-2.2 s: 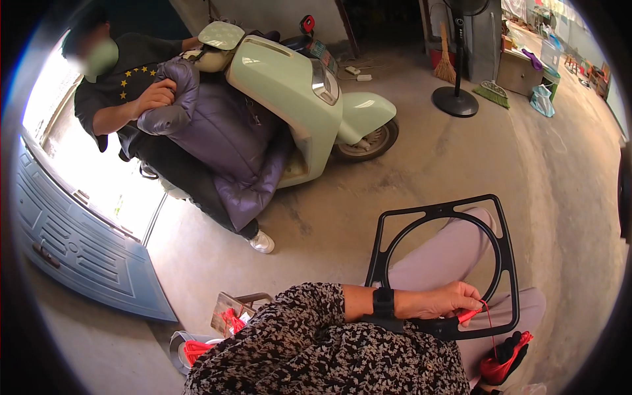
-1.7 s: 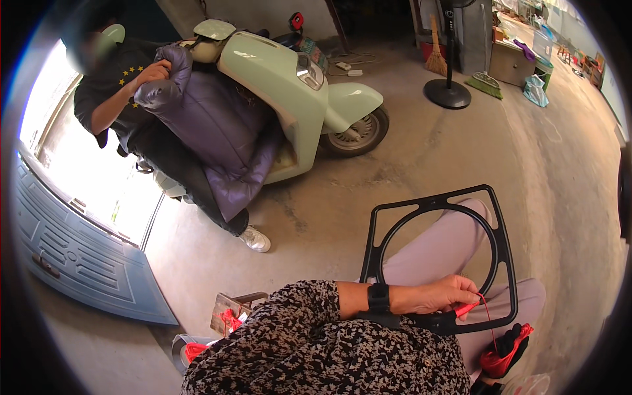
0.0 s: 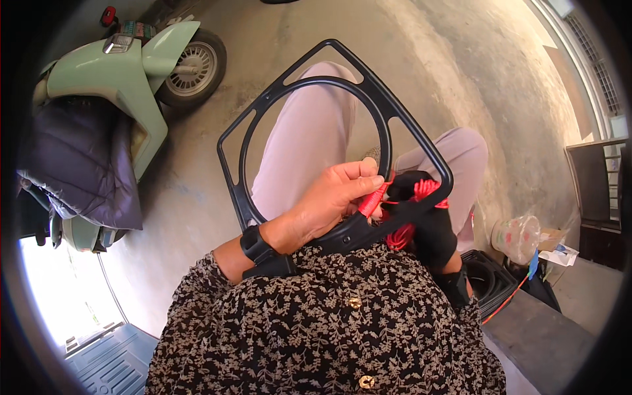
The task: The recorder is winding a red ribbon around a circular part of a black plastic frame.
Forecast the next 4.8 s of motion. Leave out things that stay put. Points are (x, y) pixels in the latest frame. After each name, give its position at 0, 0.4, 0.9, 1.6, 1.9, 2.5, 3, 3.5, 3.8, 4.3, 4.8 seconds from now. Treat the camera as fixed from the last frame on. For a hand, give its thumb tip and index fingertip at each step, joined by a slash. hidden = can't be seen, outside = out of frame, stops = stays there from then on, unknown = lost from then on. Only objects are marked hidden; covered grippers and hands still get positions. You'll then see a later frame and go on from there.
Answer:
black plastic frame with circular ring: (321, 153) (316, 154) (304, 147) (318, 146) (319, 147) (301, 146) (292, 148) (304, 148) (297, 149) (304, 150) (298, 148)
bundle of red ribbon: (413, 212) (408, 205) (468, 209) (400, 135) (396, 188) (420, 161) (518, 219) (400, 133) (369, 175) (406, 176) (507, 214)
left hand: (377, 177)/(381, 184) (372, 180)/(370, 187) (362, 165)/(362, 183) (380, 183)/(386, 199) (378, 190)/(385, 199) (365, 170)/(369, 187) (349, 153)/(356, 166) (376, 174)/(378, 185) (371, 160)/(381, 164) (382, 172)/(385, 184) (359, 159)/(364, 172)
right hand: (403, 206)/(403, 186) (377, 204)/(378, 203) (502, 182)/(485, 177) (415, 154)/(412, 132) (397, 149)/(369, 128) (455, 144)/(426, 131) (545, 196)/(536, 202) (421, 128)/(423, 116) (371, 154)/(362, 141) (407, 174)/(400, 165) (519, 182)/(509, 185)

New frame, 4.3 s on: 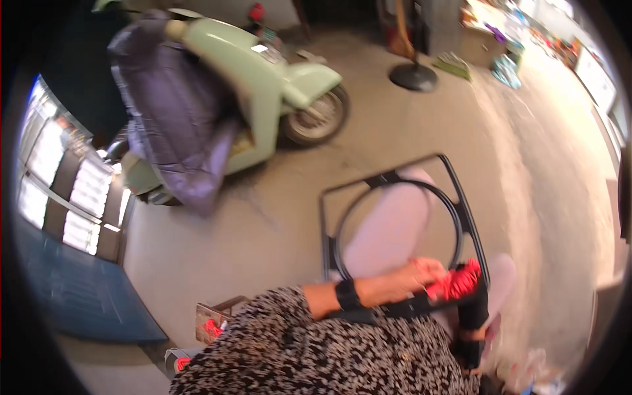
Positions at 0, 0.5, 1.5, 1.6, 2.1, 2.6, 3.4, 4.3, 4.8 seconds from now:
bundle of red ribbon: (457, 281) (521, 330) (451, 280) (452, 275) (513, 319) (482, 248) (447, 269) (465, 242) (447, 281)
left hand: (448, 273)/(446, 283) (436, 259)/(436, 269) (436, 269)/(441, 274) (436, 264)/(438, 272) (434, 256)/(434, 268) (440, 262)/(439, 268) (432, 260)/(436, 268) (434, 266)/(434, 272) (431, 267)/(436, 272)
right hand: (459, 281)/(456, 272) (539, 305)/(531, 307) (459, 255)/(443, 237) (464, 260)/(452, 242) (540, 300)/(532, 295) (486, 248)/(494, 238) (453, 265)/(449, 252) (477, 240)/(480, 232) (469, 257)/(435, 234)

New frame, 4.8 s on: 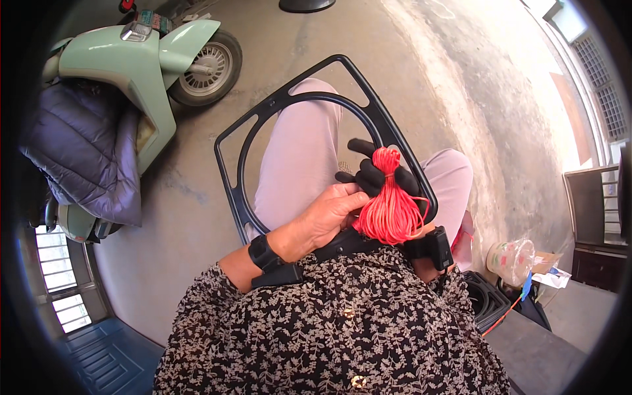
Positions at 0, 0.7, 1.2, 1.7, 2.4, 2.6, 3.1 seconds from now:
black plastic frame with circular ring: (317, 164) (307, 159) (309, 161) (305, 159) (312, 118) (313, 123) (303, 133)
bundle of red ribbon: (391, 203) (453, 208) (469, 180) (419, 149) (407, 166) (412, 174) (428, 160)
left hand: (370, 190)/(379, 194) (361, 173)/(366, 184) (371, 183)/(376, 193) (367, 182)/(374, 192) (393, 139)/(399, 140) (400, 150)/(406, 155) (372, 148)/(379, 166)
right hand: (411, 168)/(359, 149) (483, 187)/(461, 179) (483, 161)/(481, 156) (436, 138)/(438, 131) (444, 168)/(436, 166) (429, 146)/(422, 145) (462, 140)/(441, 137)

